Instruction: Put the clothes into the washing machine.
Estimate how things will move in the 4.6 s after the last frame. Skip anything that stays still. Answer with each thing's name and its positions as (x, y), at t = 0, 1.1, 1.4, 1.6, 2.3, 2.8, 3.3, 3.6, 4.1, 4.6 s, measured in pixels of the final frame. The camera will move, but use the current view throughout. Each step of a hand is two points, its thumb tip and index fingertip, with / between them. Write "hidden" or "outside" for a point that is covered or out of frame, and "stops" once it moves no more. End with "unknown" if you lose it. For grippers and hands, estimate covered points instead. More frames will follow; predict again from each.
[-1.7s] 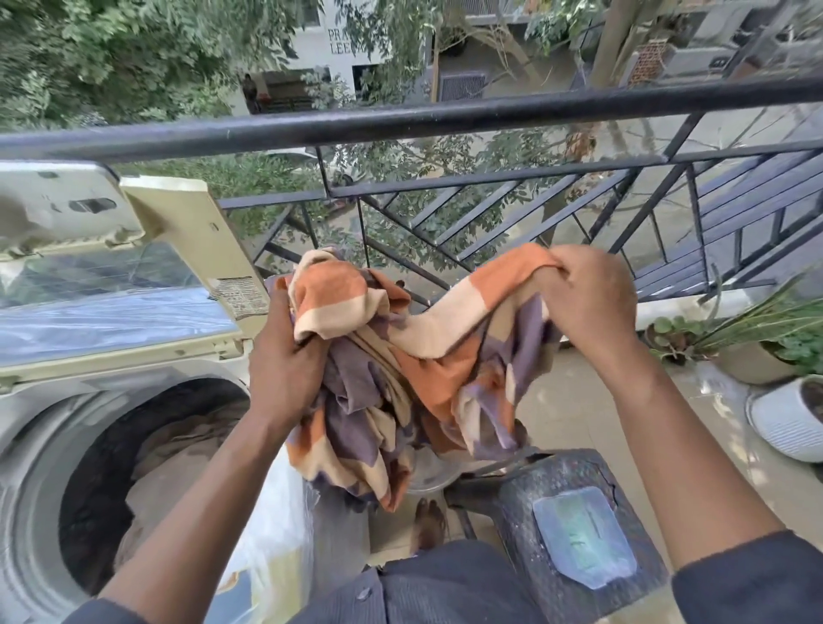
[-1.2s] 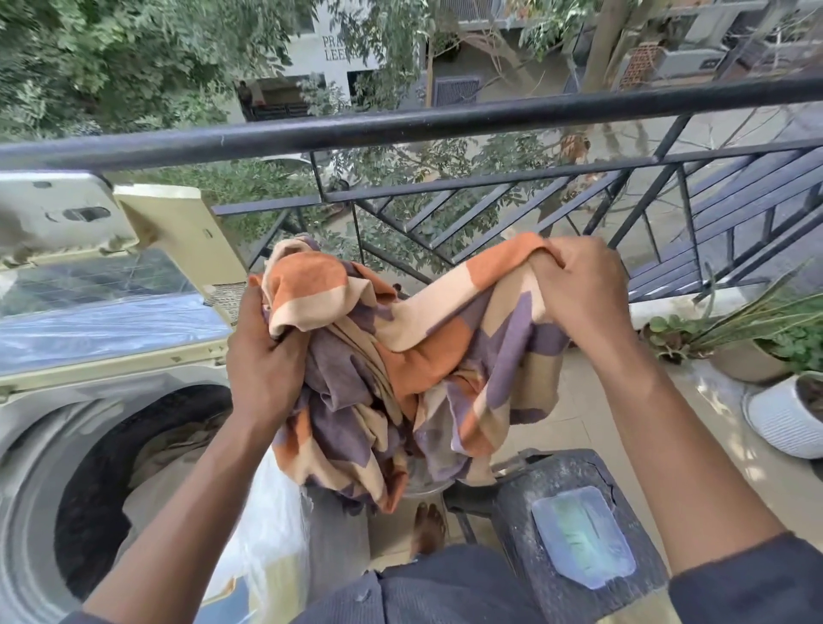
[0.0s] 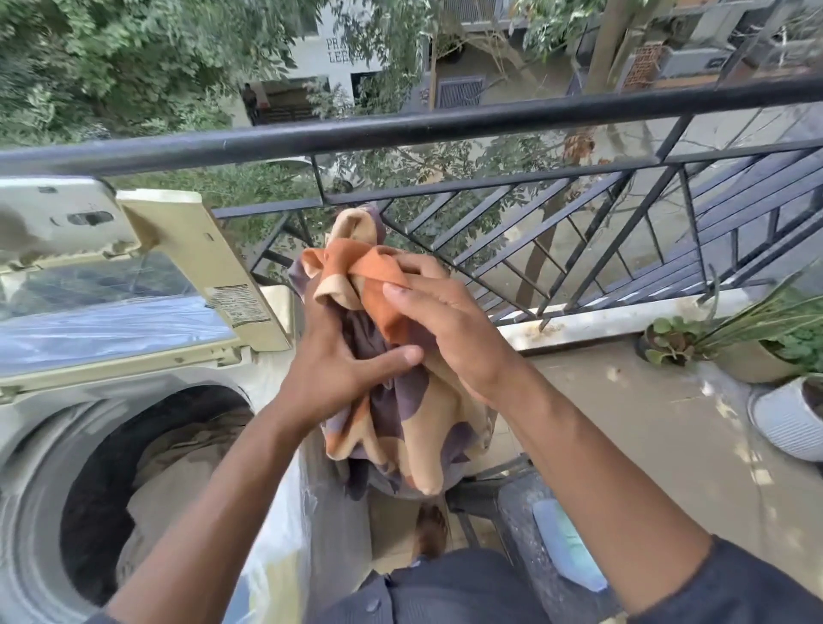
orange, purple and beige patterned sheet: (392, 360) (382, 361) (405, 350) (398, 355) (393, 374) (364, 345) (382, 349) (390, 359) (389, 358) (383, 358)
left hand: (417, 343)/(365, 265) (348, 278)/(315, 250) (361, 285)/(323, 266) (354, 279)/(329, 258) (384, 325)/(378, 280) (347, 307)/(327, 253) (354, 292)/(342, 247) (366, 298)/(348, 266) (400, 313)/(362, 271) (387, 307)/(333, 262)
right hand: (385, 285)/(355, 285) (531, 331)/(532, 342) (553, 208)/(534, 231) (505, 214)/(484, 236) (416, 301)/(396, 292) (452, 396)/(453, 361) (504, 347)/(499, 360) (487, 323)/(483, 334) (413, 284)/(393, 286) (449, 308)/(430, 294)

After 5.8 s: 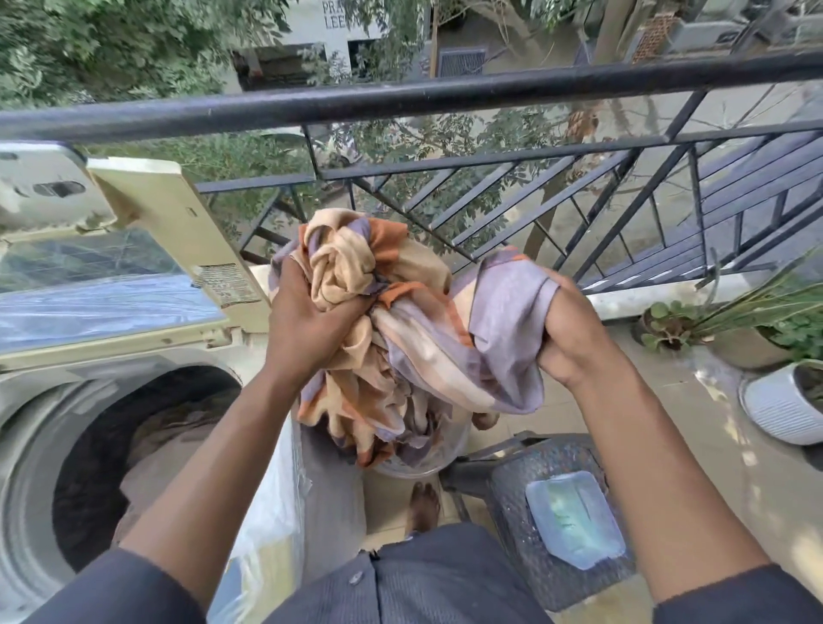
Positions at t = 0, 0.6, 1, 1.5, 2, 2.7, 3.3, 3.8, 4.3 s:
orange, purple and beige patterned sheet: (399, 335) (386, 339) (390, 342) (390, 311) (390, 323) (386, 317) (385, 322) (390, 342) (394, 358)
left hand: (376, 291)/(330, 256) (434, 326)/(342, 236) (397, 301)/(337, 255) (376, 250)/(326, 204) (366, 285)/(303, 244) (414, 312)/(345, 217) (381, 283)/(321, 223) unknown
right hand: (512, 275)/(488, 270) (407, 240)/(366, 248) (473, 243)/(432, 272) (463, 393)/(474, 374) (525, 291)/(507, 307) (403, 273)/(421, 235) (468, 307)/(456, 278) unknown

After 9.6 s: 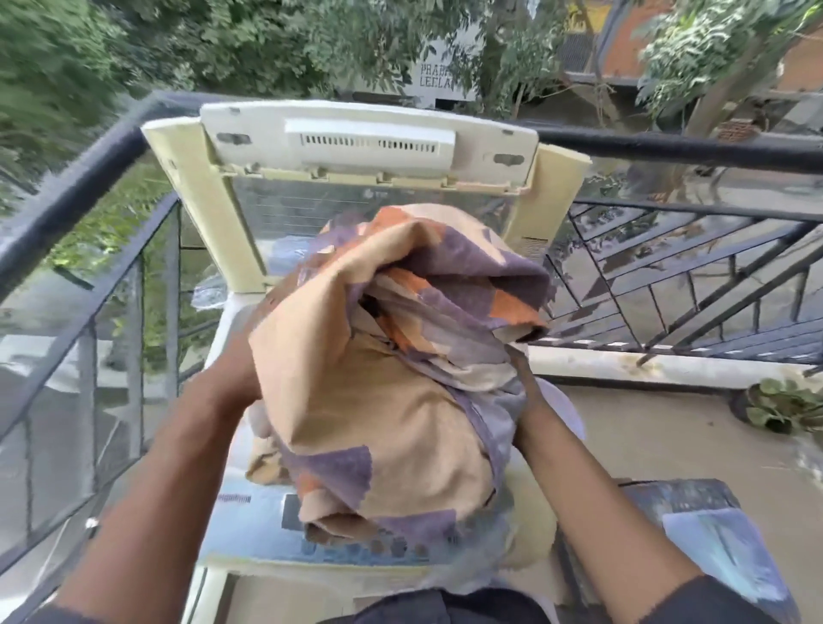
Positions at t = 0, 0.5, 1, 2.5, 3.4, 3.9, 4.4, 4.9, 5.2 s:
orange, purple and beige patterned sheet: hidden (399, 390) (372, 391) (378, 412) (384, 411) stops
white garment with dark label: hidden hidden hidden hidden (516, 441) (516, 441) (514, 436) (532, 422) (561, 405)

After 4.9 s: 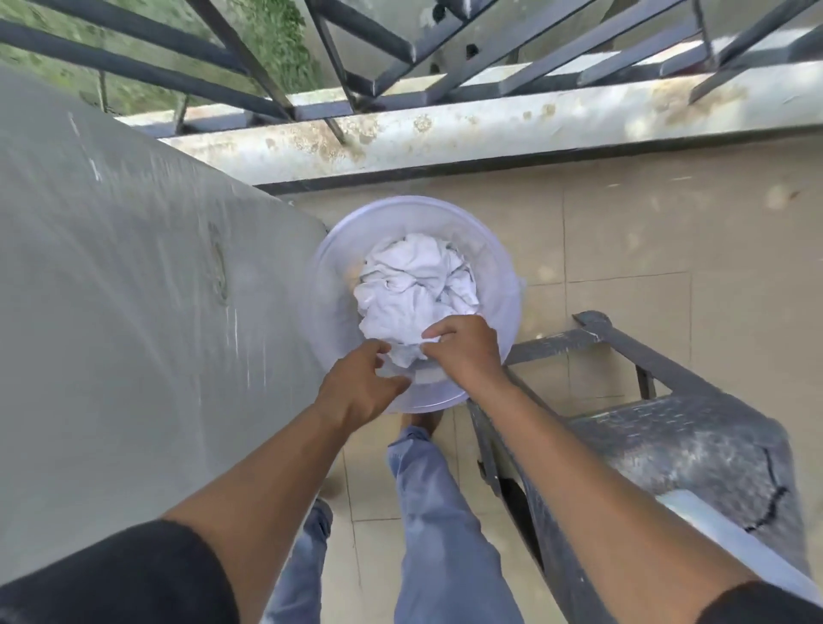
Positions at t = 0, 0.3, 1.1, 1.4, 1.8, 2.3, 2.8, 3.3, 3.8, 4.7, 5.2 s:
white garment with dark label: (414, 306) (432, 315) hidden hidden hidden hidden hidden hidden outside outside outside
left hand: (409, 376)/(390, 350) (407, 381)/(383, 396) unknown
right hand: (425, 348)/(423, 337) (409, 391)/(413, 380) (693, 561)/(762, 392) outside/(528, 374) unknown

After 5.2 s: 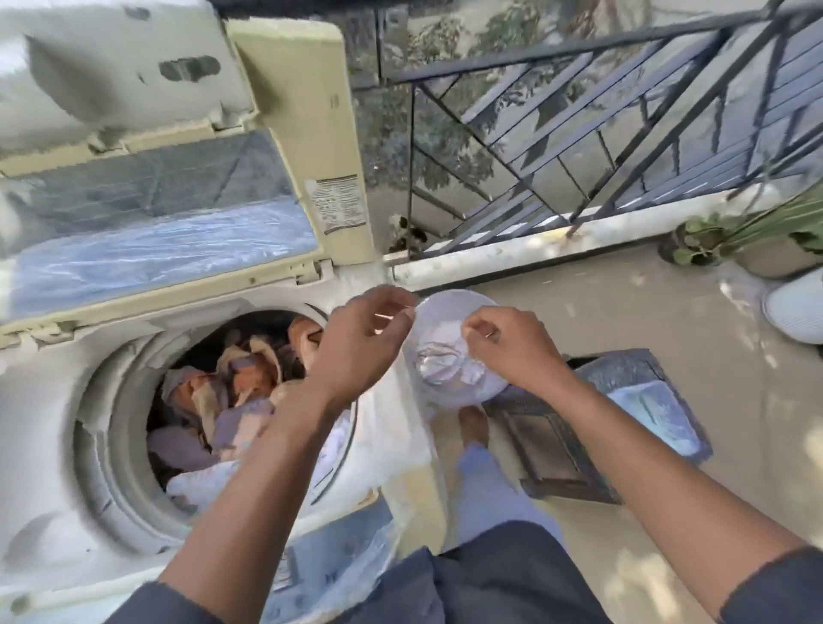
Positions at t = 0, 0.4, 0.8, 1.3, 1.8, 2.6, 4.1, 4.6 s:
plain white garment: (446, 360) (446, 360) (446, 360) (453, 340) (473, 314) (531, 262) (226, 366) (160, 415)
left hand: (407, 310)/(416, 306) (488, 332)/(482, 329) (466, 356)/(458, 355) (457, 358)/(452, 356) (462, 357)/(446, 348) (520, 200)/(533, 200) (149, 407)/(185, 331) (122, 405)/(159, 370)
right hand: (466, 335)/(465, 338) (508, 326)/(500, 327) (480, 362)/(476, 356) (456, 372)/(448, 362) (462, 352)/(470, 350) (567, 250)/(548, 241) (319, 353)/(308, 331) (169, 474)/(172, 357)

